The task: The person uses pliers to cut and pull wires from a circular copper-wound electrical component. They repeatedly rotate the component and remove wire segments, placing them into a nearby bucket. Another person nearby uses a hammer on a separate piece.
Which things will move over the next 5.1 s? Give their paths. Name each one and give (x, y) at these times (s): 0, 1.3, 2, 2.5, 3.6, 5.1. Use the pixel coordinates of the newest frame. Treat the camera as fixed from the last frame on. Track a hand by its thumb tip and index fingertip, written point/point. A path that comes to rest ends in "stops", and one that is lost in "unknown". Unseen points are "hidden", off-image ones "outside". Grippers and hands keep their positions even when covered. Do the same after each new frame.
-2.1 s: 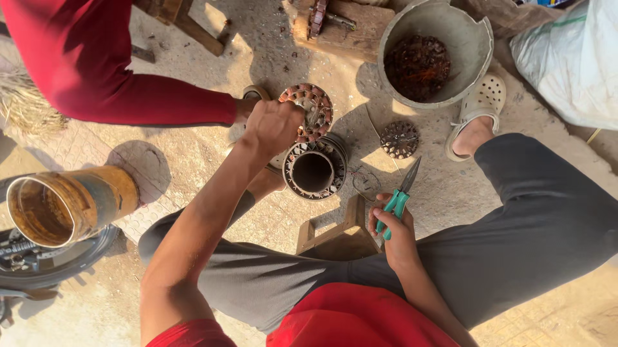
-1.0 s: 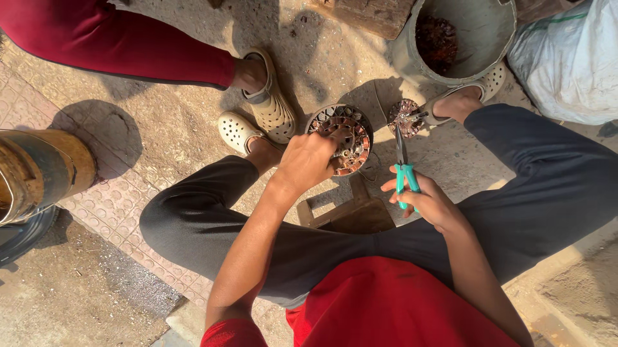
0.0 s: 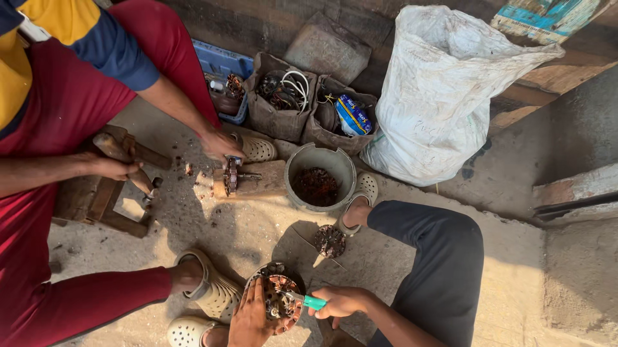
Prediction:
teal-handled needle-nose pliers: (307, 301) (294, 280) (291, 283) (310, 297) (321, 299) (320, 313)
round copper-wound stator: (277, 303) (270, 289) (268, 292) (267, 292) (275, 298) (275, 295)
left hand: (286, 322)/(254, 277) (274, 297)/(268, 260) (271, 297)/(265, 264) (271, 294)/(268, 266) (285, 311)/(281, 299) (283, 297)/(277, 285)
right hand: (318, 315)/(313, 313) (312, 292)/(307, 274) (306, 283)/(300, 269) (316, 313)/(316, 296) (339, 316)/(320, 304) (331, 329)/(314, 315)

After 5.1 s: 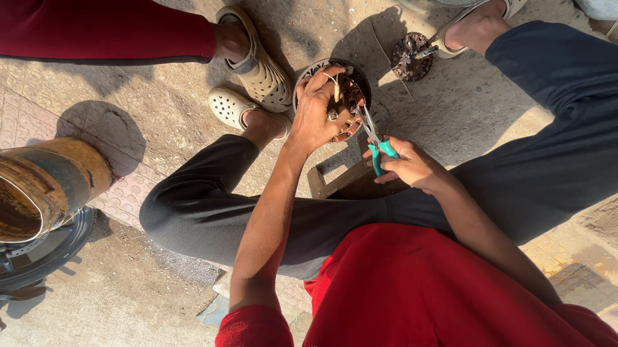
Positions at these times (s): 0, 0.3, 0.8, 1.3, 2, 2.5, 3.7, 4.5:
teal-handled needle-nose pliers: (376, 143) (377, 131) (384, 120) (416, 111) (361, 125) (415, 123) (363, 142) (361, 142)
left hand: (343, 113)/(341, 97) (342, 113)/(340, 97) (346, 113)/(343, 85) (347, 120)/(347, 107) (332, 125)/(327, 116) (334, 122)/(335, 101) (350, 92)/(308, 64) (352, 95)/(309, 64)
right hand: (382, 162)/(368, 143) (380, 140)/(372, 136) (384, 128)/(371, 127) (412, 127)/(410, 124) (358, 130)/(356, 136) (412, 137)/(419, 134) (362, 172)/(355, 119) (371, 166)/(353, 129)

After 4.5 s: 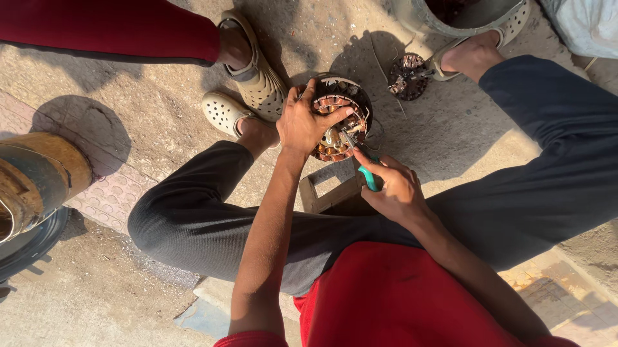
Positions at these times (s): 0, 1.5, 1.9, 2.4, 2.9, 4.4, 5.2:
teal-handled needle-nose pliers: (360, 161) (366, 148) (365, 149) (365, 153) (363, 153) (365, 138) (369, 147)
round copper-wound stator: (336, 128) (338, 124) (337, 126) (337, 122) (338, 122) (342, 115) (347, 109)
left hand: (353, 113)/(311, 78) (351, 106)/(313, 76) (346, 104)/(312, 80) (344, 96)/(314, 74) (343, 89)/(315, 72) (326, 79)/(313, 71) (328, 77)/(311, 67)
right hand: (368, 185)/(353, 148) (367, 176)/(354, 141) (368, 177)/(353, 145) (363, 171)/(357, 134) (375, 157)/(361, 149) (361, 158)/(361, 134) (395, 148)/(370, 142)

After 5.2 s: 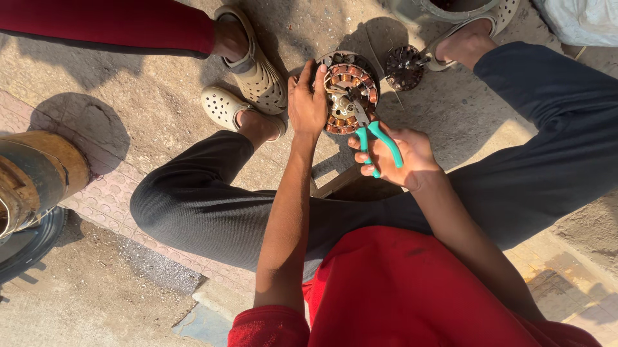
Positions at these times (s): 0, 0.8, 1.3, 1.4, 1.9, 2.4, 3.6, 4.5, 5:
teal-handled needle-nose pliers: (368, 130) (369, 129) (373, 121) (372, 127) (366, 132) (366, 126) (362, 122) (359, 96) (362, 104)
round copper-wound stator: (345, 99) (345, 104) (345, 100) (345, 100) (344, 100) (345, 99) (338, 92) (332, 85) (336, 88)
left hand: (325, 66)/(309, 59) (349, 84)/(318, 60) (345, 78)/(318, 58) (345, 78)/(316, 57) (331, 70)/(314, 58) (333, 70)/(314, 57) (327, 60)/(308, 49) (322, 49)/(303, 43) (326, 49)/(305, 41)
right hand: (393, 130)/(369, 126) (368, 136)/(365, 111) (369, 132)/(361, 105) (368, 137)/(370, 101) (368, 147)/(357, 126) (360, 143)/(367, 99) (374, 122)/(357, 122) (364, 114)/(375, 94) (361, 138)/(364, 115)

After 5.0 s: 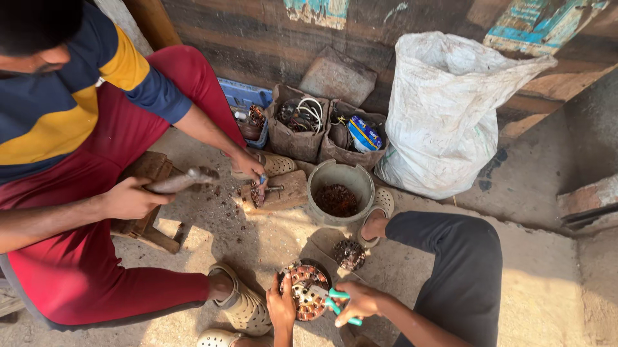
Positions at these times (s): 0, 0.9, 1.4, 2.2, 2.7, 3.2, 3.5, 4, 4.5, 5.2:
teal-handled needle-nose pliers: (328, 297) (324, 300) (324, 293) (323, 298) (334, 302) (340, 308) (338, 306) (347, 266) (378, 281) (386, 294)
round copper-wound stator: (305, 293) (302, 291) (302, 290) (302, 290) (312, 291) (319, 290) (320, 293) (322, 297) (314, 292) (311, 294)
small bundle of lead wires: hidden hidden hidden hidden hidden hidden hidden (323, 253) (356, 260) (372, 261)
left hand: (287, 270)/(273, 270) (288, 264)/(273, 265) (292, 265)/(275, 266) (294, 265)/(279, 265) (299, 270)/(280, 274) (307, 273)/(285, 274) (307, 277)/(286, 277) (309, 280)/(288, 278) (317, 273)/(302, 256) (361, 231)/(365, 231)
right hand: (338, 325)/(335, 305) (327, 311)/(325, 317) (334, 305)/(332, 291) (325, 318)/(319, 310) (344, 319)/(342, 303) (353, 301)/(339, 306) (355, 296)/(340, 307) (365, 287)/(347, 277) (385, 299)/(379, 290) (408, 302)/(418, 321)

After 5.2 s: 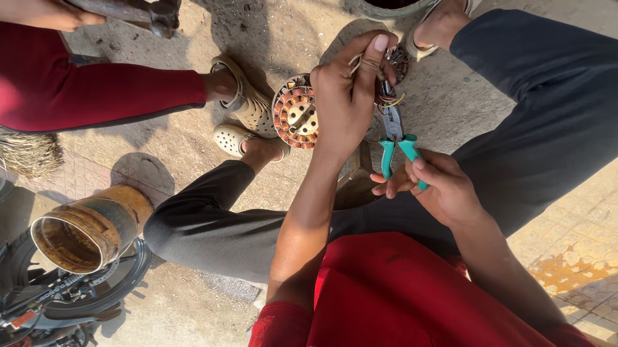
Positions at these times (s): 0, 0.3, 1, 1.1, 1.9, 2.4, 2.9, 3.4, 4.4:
teal-handled needle-nose pliers: (396, 140) (441, 170) (341, 199) (338, 203) (379, 188) (365, 196) (379, 204) (374, 212) (347, 198)
small bundle of lead wires: (387, 96) (461, 133) (319, 176) (320, 180) (367, 166) (365, 162) (382, 187) (394, 199) hidden
left hand: (380, 44)/(391, 43) (279, 24)/(298, 29) (294, 158)/(315, 165) (294, 155)/(313, 167) (358, 178)/(358, 147) (359, 201)/(367, 189) (365, 230)/(364, 239) (358, 229)/(341, 234) (329, 217)/(319, 231)
right hand: (420, 157)/(423, 179) (449, 187)/(453, 211) (351, 189)/(373, 221) (354, 193)/(374, 225) (402, 192)/(400, 225) (385, 212)/(373, 239) (403, 209)/(409, 239) (384, 220)/(384, 157) (396, 178)/(391, 152)

